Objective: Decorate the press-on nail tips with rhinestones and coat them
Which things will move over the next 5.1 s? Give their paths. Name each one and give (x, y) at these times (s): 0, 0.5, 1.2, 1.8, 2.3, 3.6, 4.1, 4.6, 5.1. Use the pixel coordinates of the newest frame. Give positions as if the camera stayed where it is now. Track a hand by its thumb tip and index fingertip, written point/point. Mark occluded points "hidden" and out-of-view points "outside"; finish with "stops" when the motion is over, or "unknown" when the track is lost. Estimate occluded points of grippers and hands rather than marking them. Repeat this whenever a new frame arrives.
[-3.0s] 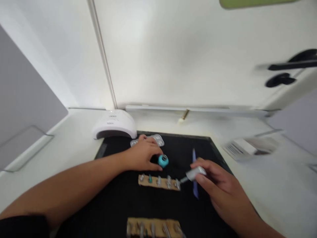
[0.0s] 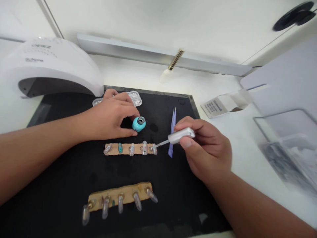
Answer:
silver polish brush cap: (180, 136) (177, 132) (175, 136) (175, 140) (177, 140) (178, 133) (177, 132) (176, 132) (176, 134)
right hand: (180, 135)/(176, 129) (176, 129)/(172, 126) (173, 133)/(170, 130) (173, 138)/(169, 135) (174, 138)/(171, 136) (179, 130)/(174, 127) (177, 129)/(173, 126) stops

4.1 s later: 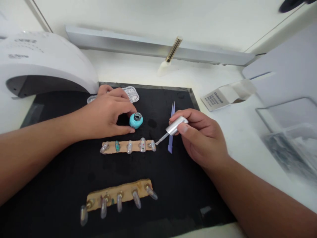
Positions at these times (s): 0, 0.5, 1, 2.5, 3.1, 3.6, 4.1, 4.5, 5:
silver polish brush cap: (176, 126) (175, 126) (175, 128) (178, 124) (175, 126) (185, 122) (180, 83) (163, 96) (150, 102)
right hand: (176, 123)/(171, 121) (174, 123)/(171, 121) (174, 125)/(170, 123) (176, 121)/(174, 119) (174, 121)/(170, 120) (184, 118)/(178, 114) (177, 82)/(177, 80) (159, 93)/(161, 94) (144, 101)/(147, 100)

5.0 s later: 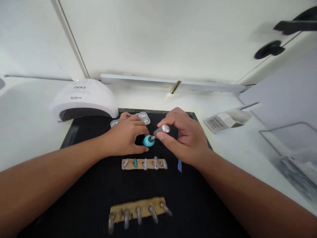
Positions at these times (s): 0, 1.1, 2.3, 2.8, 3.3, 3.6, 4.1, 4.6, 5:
silver polish brush cap: (161, 131) (166, 127) (181, 154) (175, 155) (172, 156) (173, 155) stops
right hand: (157, 130)/(159, 130) (162, 125)/(164, 127) (177, 148)/(176, 148) (173, 153)/(171, 151) (169, 155)/(168, 153) (168, 155)/(169, 153) (168, 153)/(169, 152) (168, 153)/(168, 151) (169, 151)/(168, 150)

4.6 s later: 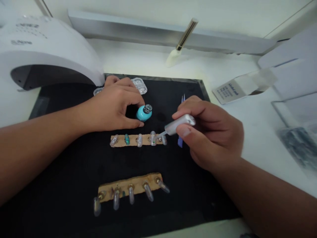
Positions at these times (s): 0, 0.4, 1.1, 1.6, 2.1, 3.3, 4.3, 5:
silver polish brush cap: (179, 125) (180, 123) (179, 122) (179, 120) (179, 121) (175, 116) (177, 111) (177, 111)
right hand: (173, 124)/(173, 122) (174, 122)/(174, 120) (175, 121)/(174, 118) (174, 118)/(174, 116) (175, 120)/(175, 117) (169, 110)/(170, 112) (172, 104)/(173, 109) (172, 104)/(172, 109)

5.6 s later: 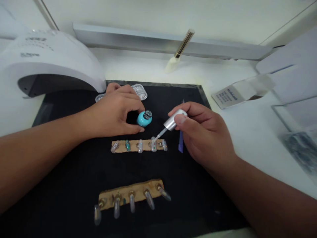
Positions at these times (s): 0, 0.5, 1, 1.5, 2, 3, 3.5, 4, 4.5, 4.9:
silver polish brush cap: (175, 120) (177, 120) (175, 122) (175, 122) (171, 123) (169, 131) (173, 134) (175, 131) (177, 127) (174, 128)
right hand: (170, 113)/(171, 116) (171, 112)/(172, 116) (169, 115)/(170, 119) (169, 115)/(170, 118) (165, 118)/(167, 120) (164, 129)/(165, 129) (167, 131)/(168, 132) (170, 129)/(170, 129) (171, 122)/(170, 124) (168, 123)/(168, 125)

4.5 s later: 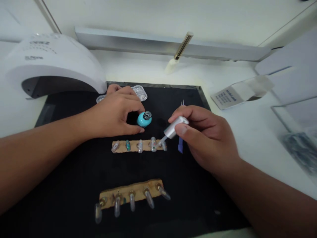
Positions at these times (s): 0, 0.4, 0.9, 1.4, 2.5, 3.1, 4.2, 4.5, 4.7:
silver polish brush cap: (176, 128) (173, 128) (173, 126) (172, 127) (174, 122) (175, 121) (170, 128) (172, 123) (173, 120)
right hand: (170, 122)/(169, 124) (168, 123)/(168, 126) (166, 124)/(167, 125) (165, 124)/(167, 125) (169, 117)/(170, 119) (170, 116)/(170, 117) (164, 124)/(165, 125) (167, 118)/(167, 120) (168, 114)/(169, 117)

